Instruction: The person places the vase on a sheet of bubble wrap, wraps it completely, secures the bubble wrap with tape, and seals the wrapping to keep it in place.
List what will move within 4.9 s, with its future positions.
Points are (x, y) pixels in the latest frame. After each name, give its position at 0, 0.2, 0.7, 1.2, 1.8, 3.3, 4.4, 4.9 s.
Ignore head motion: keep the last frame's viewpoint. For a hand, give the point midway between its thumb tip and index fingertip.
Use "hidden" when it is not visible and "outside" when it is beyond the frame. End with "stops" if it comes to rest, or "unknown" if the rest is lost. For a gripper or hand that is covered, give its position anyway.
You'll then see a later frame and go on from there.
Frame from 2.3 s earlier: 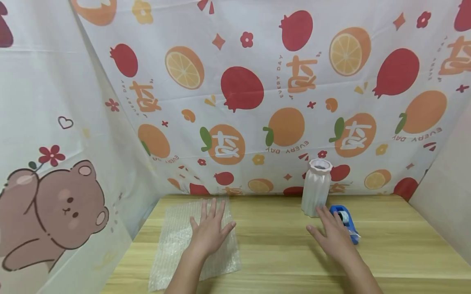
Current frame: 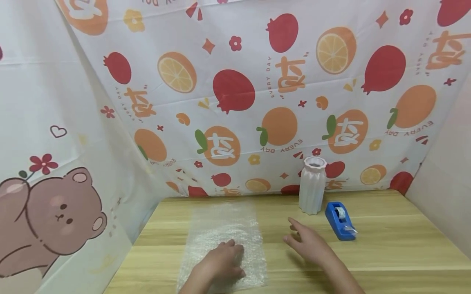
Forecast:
clear bubble wrap sheet: (224, 243) (237, 243) (256, 241) (263, 239) (264, 237) (267, 235) stops
left hand: (231, 266) (243, 270) (263, 265) (243, 235) (218, 237) (247, 249) stops
right hand: (273, 227) (273, 231) (275, 230) (281, 232) (284, 227) (266, 243) (275, 242) (277, 235)

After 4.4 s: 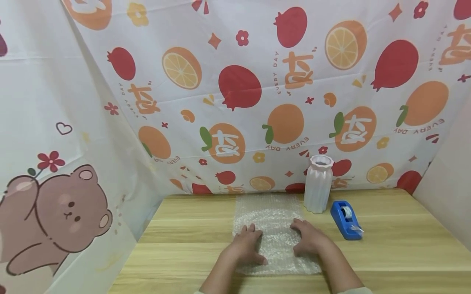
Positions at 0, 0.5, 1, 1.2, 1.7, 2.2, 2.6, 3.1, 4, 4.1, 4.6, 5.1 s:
white ribbed vase: (318, 185) (318, 185) (318, 185) (318, 184) (318, 185) (308, 186) (280, 205) (281, 215) (278, 214) (279, 215) (281, 212) (280, 217)
left hand: (252, 248) (252, 248) (251, 248) (250, 247) (247, 240) (253, 219) (243, 203) (244, 207) (242, 206) stops
right hand: (280, 241) (282, 234) (312, 184) (312, 181) (307, 186) (298, 192) (276, 207) (272, 217) (269, 218) (270, 217) (292, 204) (293, 209)

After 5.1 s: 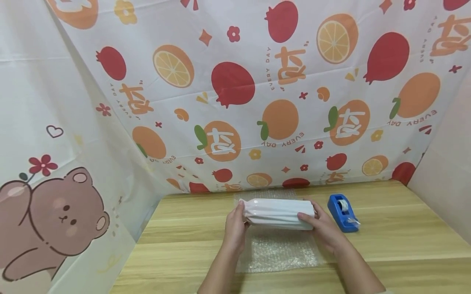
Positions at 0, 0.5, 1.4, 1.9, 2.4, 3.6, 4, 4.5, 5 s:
white ribbed vase: (277, 213) (276, 217) (273, 226) (275, 229) (273, 233) stops
left hand: (235, 204) (239, 213) (234, 231) (234, 241) (228, 240) (231, 241) (227, 237) (257, 226) (269, 232)
right hand: (290, 205) (288, 209) (283, 218) (285, 222) (282, 227) stops

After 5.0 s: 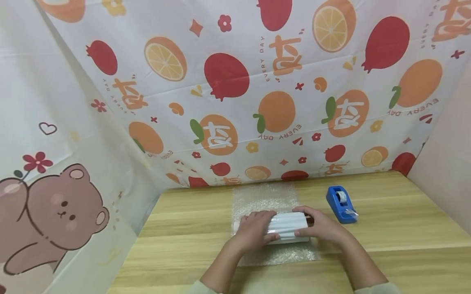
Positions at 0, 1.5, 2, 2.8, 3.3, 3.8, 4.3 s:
clear bubble wrap sheet: (271, 222) (269, 223) (269, 221) (268, 216) stops
right hand: (282, 220) (285, 266) (284, 256) (281, 245) (267, 231) (261, 225) (261, 224)

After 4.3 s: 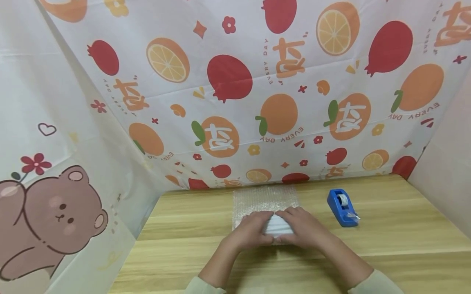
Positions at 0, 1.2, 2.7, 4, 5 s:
clear bubble wrap sheet: (269, 216) (269, 216) (270, 218) (273, 231) (272, 231)
white ribbed vase: (274, 228) (274, 228) (275, 230) (276, 238) (275, 240)
left hand: (263, 229) (265, 228) (266, 229) (266, 242) (261, 232)
right hand: (263, 227) (262, 226) (263, 228) (264, 240) (264, 236)

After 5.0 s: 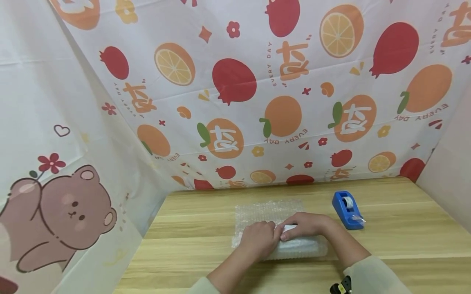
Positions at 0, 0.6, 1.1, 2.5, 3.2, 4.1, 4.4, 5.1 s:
white ribbed vase: (278, 240) (277, 239) (278, 238) (277, 235) (279, 233) (279, 228) stops
left hand: (265, 232) (263, 229) (261, 227) (264, 221) (262, 218) (259, 212) stops
right hand: (267, 236) (267, 228) (270, 224) (271, 219) (271, 220) (275, 215) stops

